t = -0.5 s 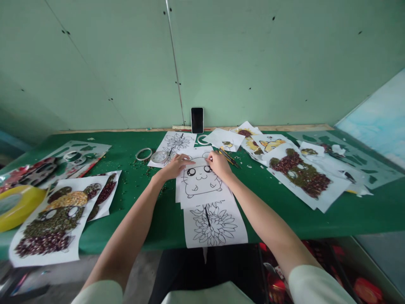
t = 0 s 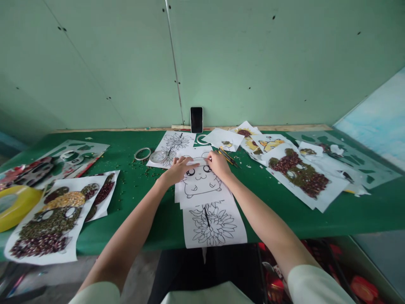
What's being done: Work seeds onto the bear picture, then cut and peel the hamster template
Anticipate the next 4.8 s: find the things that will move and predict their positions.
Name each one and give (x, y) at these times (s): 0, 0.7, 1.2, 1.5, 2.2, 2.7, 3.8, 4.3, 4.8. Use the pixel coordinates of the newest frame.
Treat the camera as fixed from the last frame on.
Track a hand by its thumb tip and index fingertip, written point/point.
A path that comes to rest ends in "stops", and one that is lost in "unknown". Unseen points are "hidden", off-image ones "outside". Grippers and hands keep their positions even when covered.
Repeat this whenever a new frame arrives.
left hand: (180, 170)/(200, 163) (184, 170)/(199, 164) (198, 170)/(201, 163) (198, 170)/(200, 164) (202, 165)/(202, 165) (202, 171)/(209, 165) (201, 171)/(210, 162) stops
right hand: (206, 160)/(207, 160) (206, 159)/(208, 160) (206, 159)/(207, 160) (209, 158)/(210, 160) (212, 159)/(210, 161) (213, 159)/(211, 160) stops

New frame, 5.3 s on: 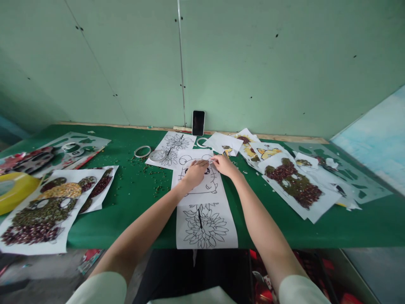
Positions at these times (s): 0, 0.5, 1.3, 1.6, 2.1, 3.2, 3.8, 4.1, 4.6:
yellow utility knife: (227, 156) (227, 156) (225, 156) (225, 155) (227, 145) (203, 143) (201, 145) stops
right hand: (213, 162)/(208, 160) (211, 162)/(208, 162) (214, 157)/(209, 155) (222, 159)/(227, 153) (224, 148)/(225, 149) (203, 135)/(201, 143) (199, 138)/(196, 145) stops

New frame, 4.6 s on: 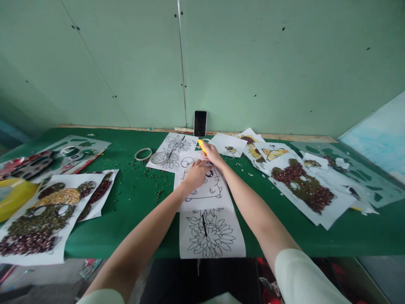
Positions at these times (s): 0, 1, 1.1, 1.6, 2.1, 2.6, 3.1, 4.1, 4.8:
yellow utility knife: (202, 147) (201, 146) (201, 146) (201, 144) (202, 144) (202, 144) (212, 143) (224, 155) (224, 155)
right hand: (201, 140)/(200, 148) (200, 140)/(199, 148) (200, 140)/(198, 148) (200, 140)/(198, 147) (201, 139)/(199, 147) (202, 139)/(199, 146) (208, 142)/(213, 148) (217, 165)/(217, 167) (217, 167)/(216, 170)

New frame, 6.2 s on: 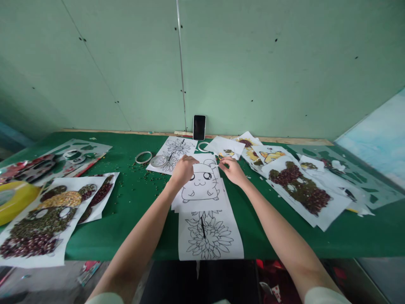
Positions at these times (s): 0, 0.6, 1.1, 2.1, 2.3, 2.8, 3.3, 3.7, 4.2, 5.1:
hamster outline sheet: (200, 183) (200, 183) (200, 183) (201, 183) (207, 185) (210, 187) stops
left hand: (189, 165)/(201, 162) (183, 169)/(190, 166) (184, 176)/(198, 173) (192, 182)/(194, 166) (199, 186)/(199, 170) (206, 184)/(208, 174) (207, 184)/(210, 178) (210, 185)/(212, 173) (210, 185)/(214, 178) (209, 183)/(214, 177)
right hand: (218, 164)/(220, 167) (218, 166)/(219, 170) (219, 166)/(221, 170) (218, 166)/(220, 170) (217, 168)/(219, 172) (215, 170)/(218, 173) stops

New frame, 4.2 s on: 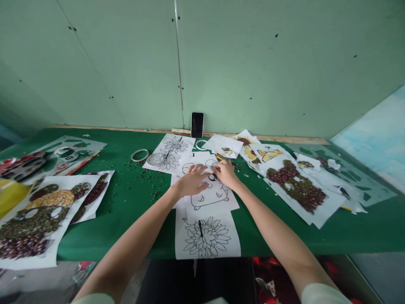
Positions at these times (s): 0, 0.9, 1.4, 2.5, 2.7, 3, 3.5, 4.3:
white tape strip: hidden hidden hidden (205, 164) (191, 155) (160, 153) (174, 156) (209, 164)
left hand: (208, 184)/(212, 176) (206, 182)/(212, 176) (206, 180)/(211, 176) (194, 163)/(203, 161) (182, 156)/(191, 153) (153, 155)/(160, 150) (158, 164)/(158, 163) (200, 166)/(203, 170)
right hand: (212, 169)/(214, 172) (212, 170)/(216, 168) (212, 169)/(218, 169) (210, 171)/(212, 171) (208, 172)/(212, 172) (209, 170)/(211, 171) (213, 168)/(212, 170) (211, 166)/(206, 162)

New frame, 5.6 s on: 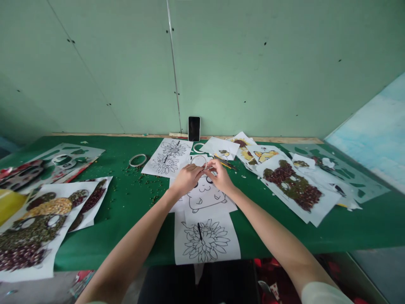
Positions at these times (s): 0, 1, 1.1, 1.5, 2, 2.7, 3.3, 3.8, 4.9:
left hand: (203, 171)/(203, 174) (186, 167)/(184, 174) (186, 168)/(183, 175) (186, 170)/(184, 175) (186, 168)/(185, 172) (185, 168)/(185, 172) stops
right hand: (204, 170)/(207, 167) (209, 163)/(211, 168) (208, 164)/(210, 169) (210, 169)/(211, 171) (211, 168)/(212, 172) (211, 169)/(212, 172) (210, 170)/(213, 171) (213, 164)/(213, 168) (214, 173)/(207, 174)

